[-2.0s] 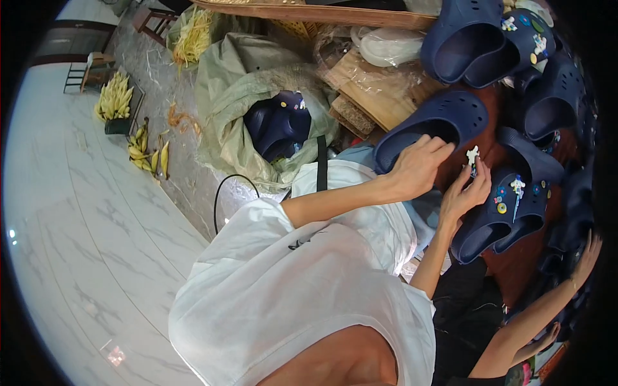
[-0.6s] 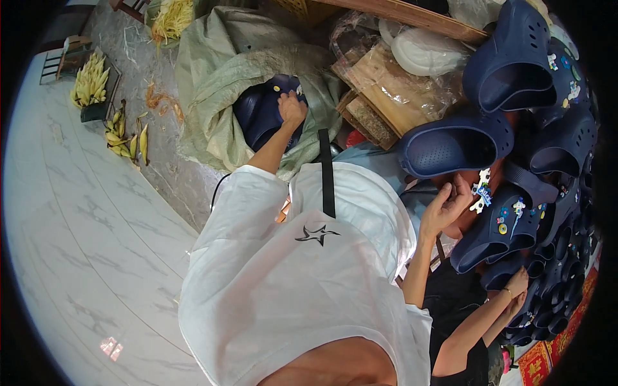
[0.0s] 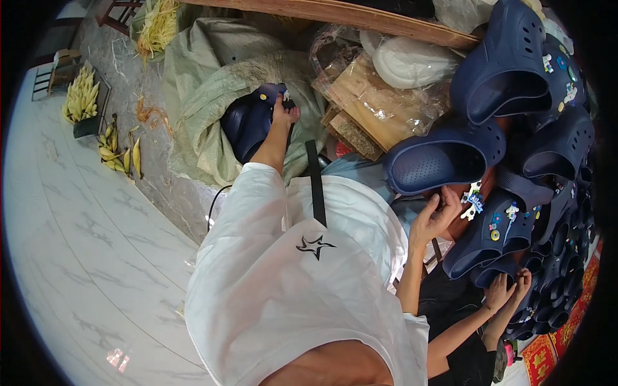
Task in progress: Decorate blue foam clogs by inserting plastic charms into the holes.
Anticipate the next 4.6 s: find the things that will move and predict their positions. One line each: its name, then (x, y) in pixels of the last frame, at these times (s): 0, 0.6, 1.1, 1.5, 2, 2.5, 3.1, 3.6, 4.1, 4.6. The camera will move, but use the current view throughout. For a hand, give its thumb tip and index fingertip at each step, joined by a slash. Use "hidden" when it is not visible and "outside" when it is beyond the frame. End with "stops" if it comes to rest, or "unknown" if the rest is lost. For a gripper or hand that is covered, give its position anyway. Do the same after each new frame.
navy blue foam clog: (257, 111) (267, 100) (259, 142) (238, 135) (316, 235) (476, 204) (513, 197) (512, 214) (517, 220) (518, 224)
round yellow charm: (263, 96) (247, 94) (235, 138) (205, 132) (278, 217) (505, 195) (532, 211) (514, 218) (516, 220) (524, 233)
small round pink and blue charm: hidden hidden (233, 160) (192, 157) (212, 177) (481, 96) (531, 145) (522, 167) (523, 165) (522, 158)
white long-eared bunny charm: hidden (271, 80) (266, 151) (229, 165) (234, 233) (412, 116) (509, 111) (500, 132) (494, 141) (493, 130)
white and blue bunny charm: hidden (270, 97) (244, 174) (198, 178) (194, 202) (459, 63) (538, 121) (532, 143) (531, 139) (529, 132)
left hand: (275, 93)/(286, 104) (264, 94)/(269, 100) (236, 165)/(242, 158) (193, 174)/(194, 147) (194, 175)/(222, 110) (407, 12)/(423, 34) (469, 159)/(492, 113) (453, 162)/(489, 134) (446, 235)/(465, 212) (482, 198)/(486, 166)
right hand: (437, 196)/(444, 187) (436, 194)/(443, 185) (439, 192)/(445, 183) (438, 200)/(443, 193) (384, 238)/(411, 195) (439, 215)/(451, 197) (447, 212)/(454, 190) (489, 185)/(493, 181) (489, 188)/(493, 183) (487, 193)/(493, 187)

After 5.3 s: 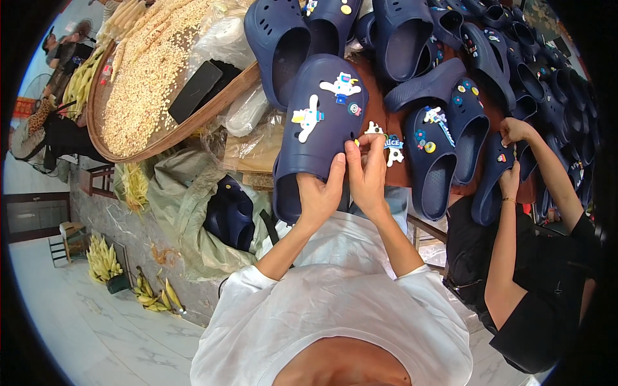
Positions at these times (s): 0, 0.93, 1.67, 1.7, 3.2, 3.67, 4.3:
navy blue foam clog: (319, 130) (319, 136) (318, 137) (318, 137) (322, 143) (324, 150) (329, 148)
round yellow charm: (355, 143) (371, 145) hidden hidden hidden hidden hidden
white long-eared bunny charm: (307, 118) (305, 123) (317, 129) (317, 130) (341, 146) (381, 143) hidden
white and blue bunny charm: (341, 88) (337, 92) (350, 100) (350, 100) (370, 121) (360, 121) (368, 125)
left hand: (340, 156)/(331, 137) (344, 170)/(340, 146) (329, 174)/(340, 140) (328, 174)/(340, 141) (315, 163)/(334, 148) (304, 168)/(322, 150) (340, 191)/(336, 161)
right hand: (346, 143)/(359, 142) (373, 131)/(378, 126) (349, 118)/(366, 117) (350, 118)/(366, 117) (327, 154)/(352, 140) (372, 147)/(382, 141) (354, 136)/(380, 114)

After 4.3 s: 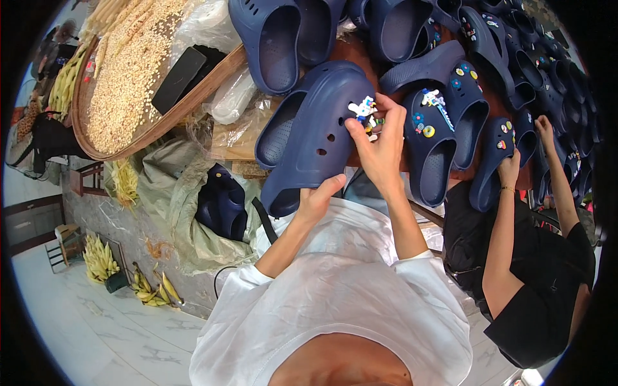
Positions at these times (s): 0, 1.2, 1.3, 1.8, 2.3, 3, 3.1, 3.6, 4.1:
navy blue foam clog: (322, 133) (321, 139) (323, 138) (326, 97) (368, 42) (372, 4) (374, 2) (370, 15) (373, 19)
white and blue bunny charm: (363, 109) (377, 114) (376, 107) hidden hidden hidden hidden hidden hidden
left hand: (335, 179)/(329, 147) (314, 174)/(315, 147) (306, 166)/(313, 141) (273, 118)/(305, 94) (353, 154)/(354, 116) (325, 138)/(320, 118) (324, 142)/(321, 126) (308, 151)/(306, 138) (314, 148)/(309, 130)
right hand: (349, 120)/(377, 97) (383, 126)/(387, 99) (386, 128)/(389, 99) (335, 184)/(356, 144) (373, 122)/(385, 100) (376, 43)/(395, 29) (377, 41)/(397, 28) (365, 52)/(395, 37) (368, 76)/(396, 57)

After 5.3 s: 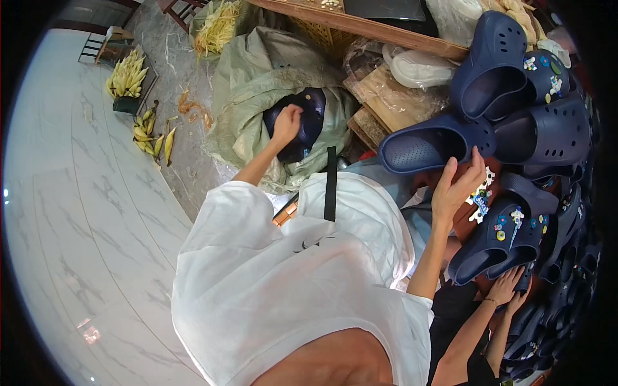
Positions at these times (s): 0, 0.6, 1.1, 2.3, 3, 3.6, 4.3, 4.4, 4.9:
navy blue foam clog: hidden (272, 122) (274, 117) (276, 128) (297, 111) (466, 131) (472, 157) (472, 157) (470, 163)
small figure charm: hidden hidden hidden (269, 134) (275, 126) (464, 160) (490, 191) stops
brown half-circle charm: hidden hidden hidden hidden hidden (453, 91) (478, 147) (477, 150) (475, 155)
blue flower charm: hidden hidden hidden hidden (287, 109) (491, 135) (505, 179) (502, 181) (501, 183)
white bunny charm with yellow hat: hidden hidden hidden (281, 114) (296, 89) (502, 105) (517, 160) (515, 162) (512, 165)
left hand: (297, 113)/(298, 111) (252, 122)/(243, 110) (283, 130)/(268, 113) (257, 132)/(258, 133) (263, 110)/(281, 107) (437, 144)/(444, 125) (466, 209)/(474, 190) stops
right hand: (453, 158)/(475, 149) (456, 161)/(477, 151) (456, 162)/(477, 152) (456, 161)/(477, 151) (451, 160)/(474, 150) (479, 195)/(484, 181) (486, 192)/(479, 185) stops

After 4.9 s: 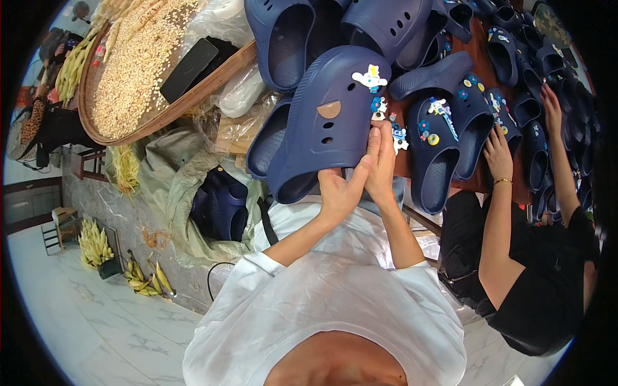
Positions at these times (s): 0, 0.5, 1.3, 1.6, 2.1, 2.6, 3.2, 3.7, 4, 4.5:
navy blue foam clog: (326, 121) (328, 122) (336, 141) (334, 143) (337, 144) (317, 151) (316, 153) (316, 150) (313, 153) (315, 157)
brown half-circle charm: (329, 109) (323, 119) (335, 138) (333, 140) (345, 137) (352, 143) (360, 135) (358, 136) (372, 125) (387, 121)
blue flower charm: (376, 103) (371, 106) (380, 137) (377, 135) hidden hidden hidden hidden (361, 145) (363, 150)
white bunny charm with yellow hat: (370, 78) (363, 82) (376, 114) (373, 115) (383, 117) (377, 117) (374, 119) (372, 120) (366, 122) (364, 127)
left hand: (367, 159)/(356, 137) (362, 164)/(351, 144) (343, 175)/(344, 157) (343, 175)/(340, 154) (329, 163)/(340, 144) (330, 175)/(328, 151) (326, 172)/(331, 150) (317, 165)/(331, 145) (309, 165)/(323, 144) (308, 177)/(319, 151)
right hand: (375, 127)/(368, 126) (376, 130)/(369, 128) (388, 125)/(390, 119) (365, 151)/(373, 143) (342, 152)/(361, 140) (335, 150)/(361, 142) (352, 139)/(359, 139) (360, 135)/(361, 135) (379, 126)/(371, 126) (391, 128)/(391, 123)

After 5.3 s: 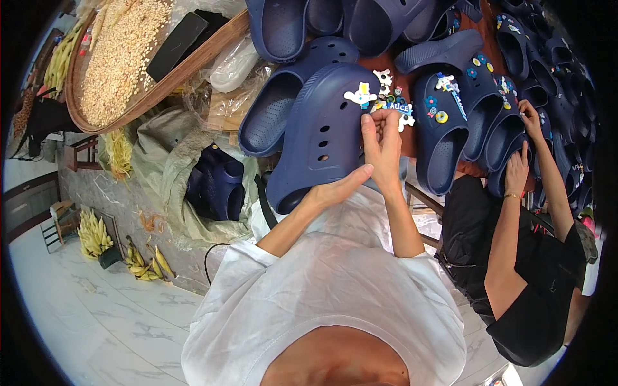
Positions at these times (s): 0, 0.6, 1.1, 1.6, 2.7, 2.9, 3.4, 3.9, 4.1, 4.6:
navy blue foam clog: (322, 133) (323, 129) (322, 139) (312, 144) (330, 147) (326, 143) (261, 160) (200, 180) (215, 183) (215, 180)
blue flower charm: (369, 115) (375, 114) (392, 100) hidden hidden hidden hidden hidden hidden hidden
white bunny charm with yellow hat: (360, 96) (362, 97) (359, 108) (361, 106) (394, 88) hidden hidden hidden hidden hidden
left hand: (365, 170)/(362, 147) (346, 172)/(349, 166) (345, 183)/(345, 178) (352, 177)/(349, 167) (346, 179)/(347, 181) (336, 166)/(337, 149) (267, 198)/(256, 153) (188, 191)/(198, 188) (201, 185)/(208, 194) (198, 182)/(199, 184)
right hand: (363, 115)/(372, 118) (367, 114)/(374, 120) (388, 104)/(392, 101) (351, 116)/(375, 89) (405, 90)/(400, 84) (404, 100)/(400, 88) (366, 130)/(364, 106) (332, 147)/(325, 140) (338, 149)/(333, 141) (341, 147)/(335, 141)

